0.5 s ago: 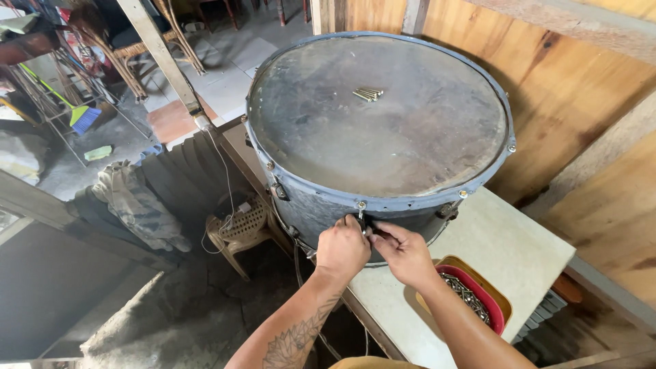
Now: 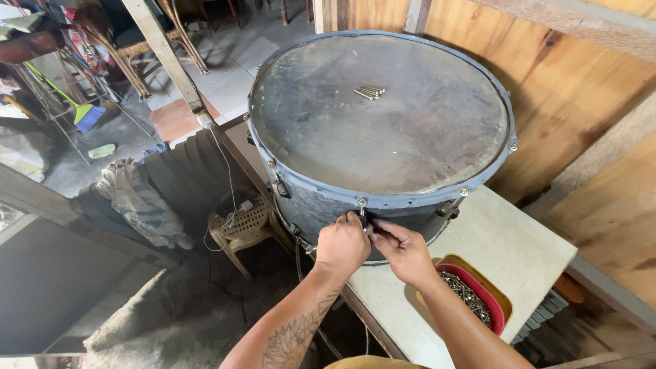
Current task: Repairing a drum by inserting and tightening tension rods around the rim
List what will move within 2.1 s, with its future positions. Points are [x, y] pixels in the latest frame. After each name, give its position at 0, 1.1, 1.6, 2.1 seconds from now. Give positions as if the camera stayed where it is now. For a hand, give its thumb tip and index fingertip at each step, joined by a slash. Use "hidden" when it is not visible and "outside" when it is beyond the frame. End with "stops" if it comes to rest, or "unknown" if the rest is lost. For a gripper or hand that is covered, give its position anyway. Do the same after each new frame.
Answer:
small metal wrench: [340, 241] [342, 241] [341, 241] [279, 220]
left hand: [365, 231]/[354, 227] [369, 227]/[358, 227] [365, 232]/[357, 227] [290, 211]/[287, 219]
right hand: [376, 238]/[377, 225] [382, 251]/[378, 220] [378, 258]/[374, 222] [406, 268]/[412, 239]

